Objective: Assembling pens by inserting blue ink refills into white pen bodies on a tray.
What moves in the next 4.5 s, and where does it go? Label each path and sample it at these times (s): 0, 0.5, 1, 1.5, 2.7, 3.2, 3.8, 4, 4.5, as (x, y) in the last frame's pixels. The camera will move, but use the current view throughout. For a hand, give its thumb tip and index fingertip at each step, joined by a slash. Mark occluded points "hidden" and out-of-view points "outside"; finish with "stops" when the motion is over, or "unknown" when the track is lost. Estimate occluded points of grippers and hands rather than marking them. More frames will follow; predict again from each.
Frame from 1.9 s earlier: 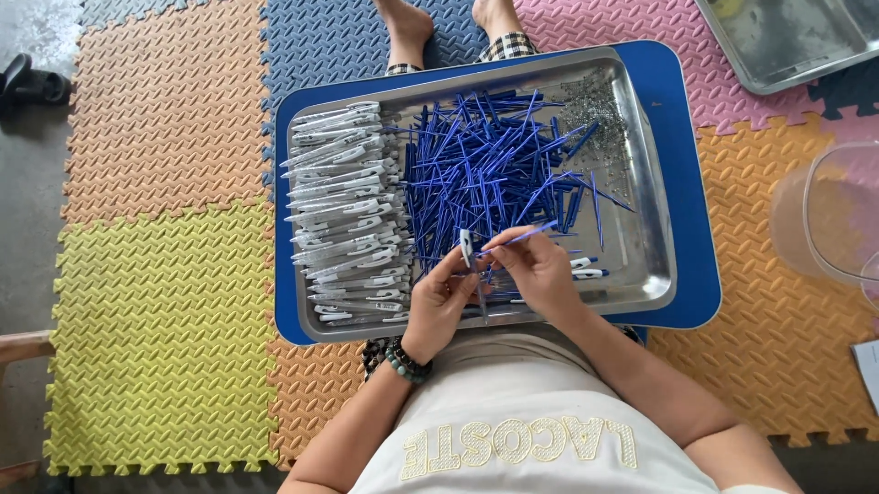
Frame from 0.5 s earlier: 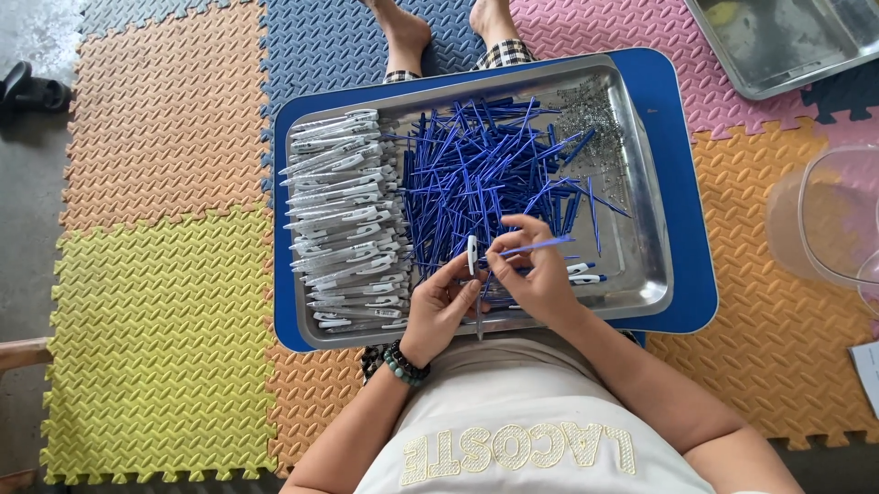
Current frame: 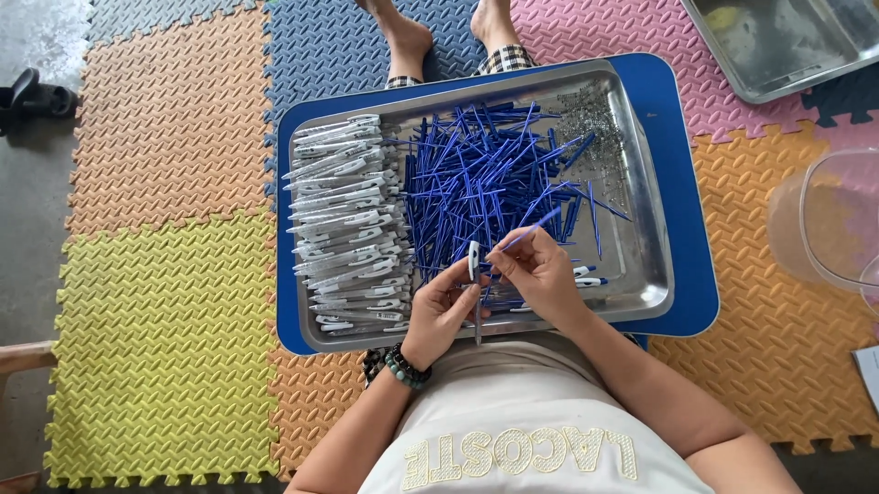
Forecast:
blue ink refill: (525, 232) (526, 270) (519, 287) (525, 225) hidden hidden hidden hidden (504, 240)
white pen body with clear barrel: (475, 285) (475, 280) (478, 282) (474, 285) (473, 291) (476, 291) (469, 302) (458, 291) (449, 300)
dark blue pen plunger: hidden hidden hidden hidden (503, 247) (547, 211) hidden hidden hidden
left hand: (475, 289)/(472, 256) (473, 285)/(466, 250) (480, 286)/(469, 250) (476, 289)/(473, 258) (479, 294)/(482, 269) (477, 297)/(485, 274) (466, 287)/(482, 277) (448, 289)/(468, 276) (438, 294)/(453, 289)
right hand: (496, 256)/(500, 249) (480, 272)/(489, 269) (482, 278)/(489, 276) (498, 248)/(519, 198) (499, 239)/(500, 244) (576, 198)/(563, 199) (494, 248)/(486, 258) (495, 248)/(487, 260) (536, 215)/(515, 222)

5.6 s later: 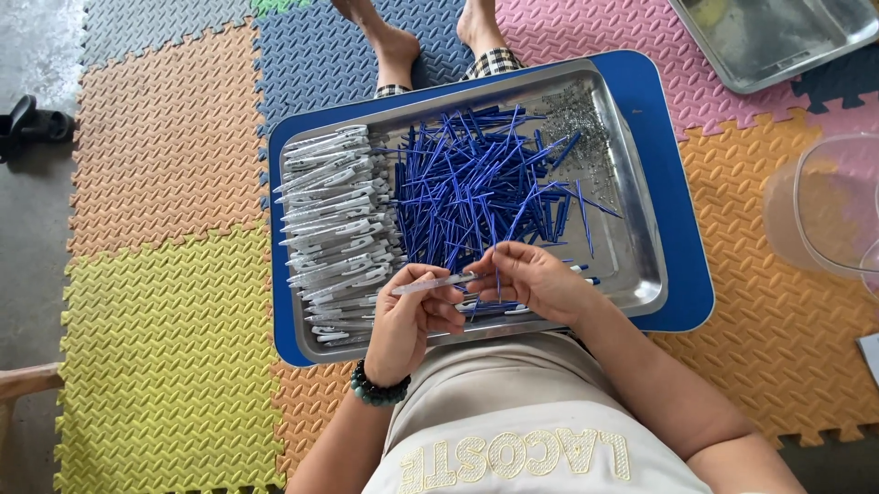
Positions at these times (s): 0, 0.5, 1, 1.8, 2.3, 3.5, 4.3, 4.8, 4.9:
blue ink refill: (481, 276) (540, 195) (600, 113) (617, 146) (597, 201) (548, 219) (522, 260) stops
white pen body with clear barrel: (433, 284) (430, 262) hidden hidden hidden hidden hidden hidden hidden
white pen body with clear barrel: (500, 312) (500, 312) (500, 312) (500, 312) (500, 312) (466, 259) (473, 271) stops
left hand: (424, 275)/(442, 274) (429, 298)/(424, 236) (314, 195)/(326, 179) (233, 174)/(266, 137) (276, 187)/(240, 148) (453, 246)/(464, 227) (474, 281)/(460, 244) stops
right hand: (499, 252)/(489, 260) (530, 235)/(531, 221) (601, 127)/(606, 114) (609, 166)/(609, 166) (595, 225)/(594, 223) (515, 226)/(520, 222) (482, 271)/(494, 263) stops

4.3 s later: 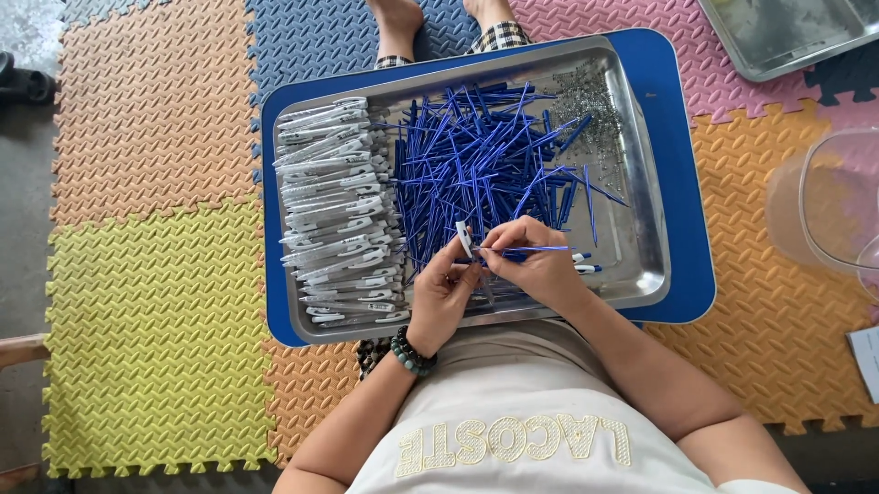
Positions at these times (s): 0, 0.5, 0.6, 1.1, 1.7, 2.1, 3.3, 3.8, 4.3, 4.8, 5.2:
blue ink refill: (525, 248) (525, 251) (523, 251) (539, 237) (546, 242) (549, 238) (568, 231) (563, 231) (569, 229) (558, 219) (561, 210)
white pen body with clear barrel: (474, 258) (476, 258) (476, 257) (477, 263) (492, 264) (496, 268) (492, 265) stops
left hand: (474, 268)/(461, 229) (476, 267)/(460, 228) (477, 266)/(459, 227) (479, 271)/(464, 234) (492, 280)/(489, 246) (498, 286)/(494, 248) (484, 275)/(495, 255) (494, 285)/(493, 258) (489, 283)/(490, 264) stops
right hand: (483, 258)/(497, 250) (483, 256)/(495, 252) (483, 254)/(497, 252) (505, 235)/(508, 222) (500, 239)/(493, 231) (504, 235)/(503, 230) (522, 218)/(525, 229) (517, 220)/(518, 230) (516, 222)/(518, 231) (514, 209)/(502, 213) (509, 208)/(508, 203)

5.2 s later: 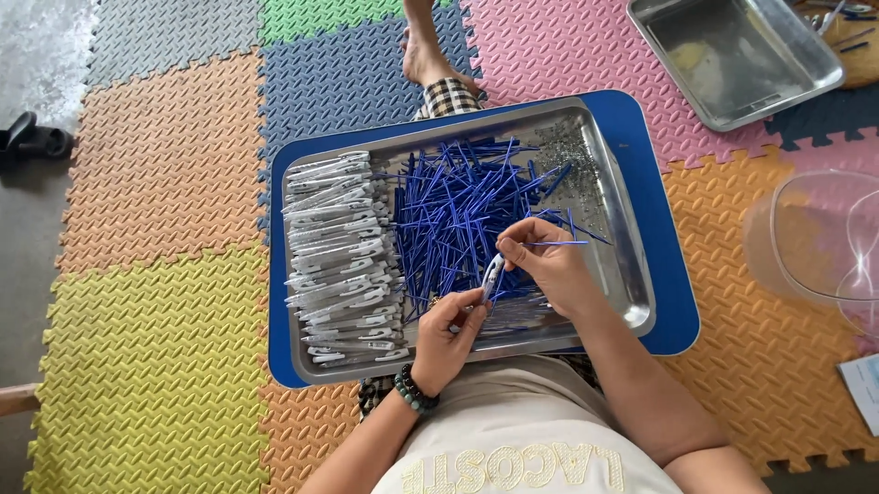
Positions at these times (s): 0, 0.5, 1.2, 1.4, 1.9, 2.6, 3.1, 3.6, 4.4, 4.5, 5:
blue ink refill: (549, 243) (545, 239) (543, 233) (545, 239) (592, 201) (518, 252) (477, 280) (476, 269) (584, 194) (611, 176) (613, 152)
white pen body with clear barrel: (483, 291) (481, 289) (476, 289) (477, 289) (473, 286) (459, 303) (433, 313) (421, 317) (324, 242) hidden hidden
dark blue pen plunger: (501, 252) (498, 250) (501, 240) (511, 228) (537, 198) hidden hidden hidden hidden hidden hidden
left hand: (482, 308)/(485, 290) (481, 310)/(481, 290) (477, 308)/(478, 283) (478, 308)/(478, 282) (473, 307)/(472, 284) (457, 302)/(466, 294) (427, 298)/(438, 300) (414, 304)/(428, 301) (317, 256)/(322, 245) (319, 257)/(325, 248) (329, 258)/(327, 243)
right hand: (502, 242)/(500, 237) (500, 230)/(494, 238) (490, 243)/(500, 247) (492, 243)/(502, 255) (554, 176)/(541, 180) (489, 246)/(458, 260) (491, 261)/(473, 255) (492, 261)/(465, 250) (585, 189)/(571, 194) (606, 169)/(597, 175) (602, 148)/(597, 158)

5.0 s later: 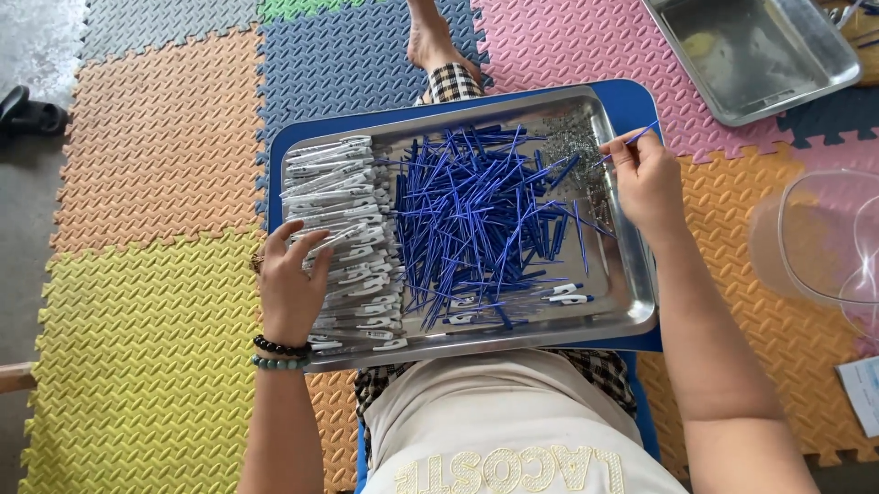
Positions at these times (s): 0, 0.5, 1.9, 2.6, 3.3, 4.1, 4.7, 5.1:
blue ink refill: (628, 143) (573, 275) (586, 230) (513, 268) (521, 285) (517, 292) (529, 244) (572, 204)
white pen body with clear barrel: (549, 299) (549, 299) (446, 277) (465, 286) (470, 288) (468, 288) (466, 292) (468, 297)
left hand: (330, 248)/(328, 232) (471, 311)/(480, 303) (446, 282)/(456, 260) (462, 299)/(456, 267) (469, 304)/(462, 271) (470, 302)/(461, 270) (470, 312)/(470, 282) (469, 315)/(472, 286)
right hand: (616, 138)/(610, 149) (579, 287)/(571, 270) (577, 240)/(568, 238) (484, 277)/(486, 273) (475, 285)/(481, 280) (477, 282)/(483, 279) (481, 241)/(479, 246) (514, 207)/(522, 192)

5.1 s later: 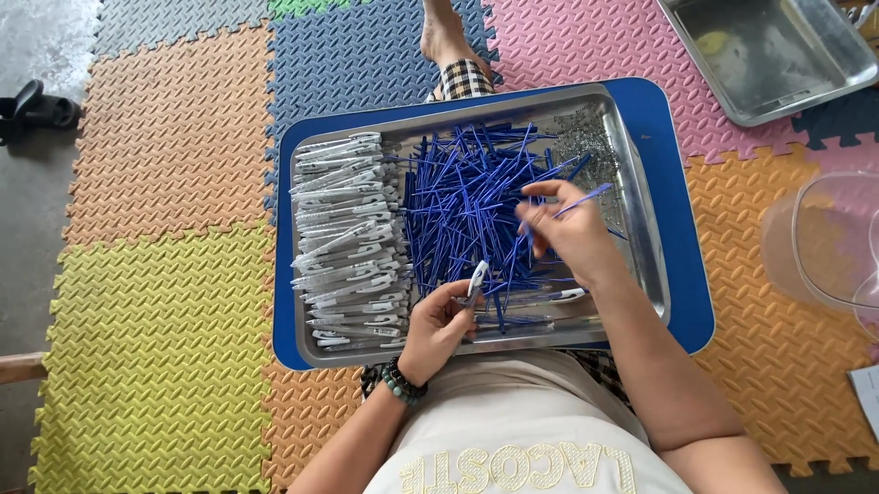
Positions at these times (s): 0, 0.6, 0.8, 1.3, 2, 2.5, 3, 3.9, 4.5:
blue ink refill: (577, 203) (533, 227) (521, 234) (492, 250) (492, 259) (601, 187) (616, 163) (576, 275) hidden
white pen body with clear barrel: (471, 295) (469, 294) (473, 292) (434, 276) (430, 282) (289, 231) (328, 227) hidden hidden
white pen body with clear barrel: (552, 296) (552, 296) (552, 296) (552, 296) (552, 296) (552, 296) (552, 296) (563, 287) (523, 276)
left hand: (472, 312)/(476, 283) (473, 309)/(475, 280) (473, 307)/(475, 275) (422, 290)/(430, 270) (414, 294)/(424, 279) (283, 234)/(278, 233) (322, 238)/(313, 225) (387, 246)/(370, 199) (506, 301)/(511, 276)
right hand: (519, 205)/(527, 190) (489, 256)/(482, 258) (495, 251)/(487, 255) (515, 242)/(502, 241) (509, 243)/(491, 247) (604, 179)/(581, 186) (604, 163)/(590, 160) (572, 292)/(573, 278) (514, 272)/(522, 265)

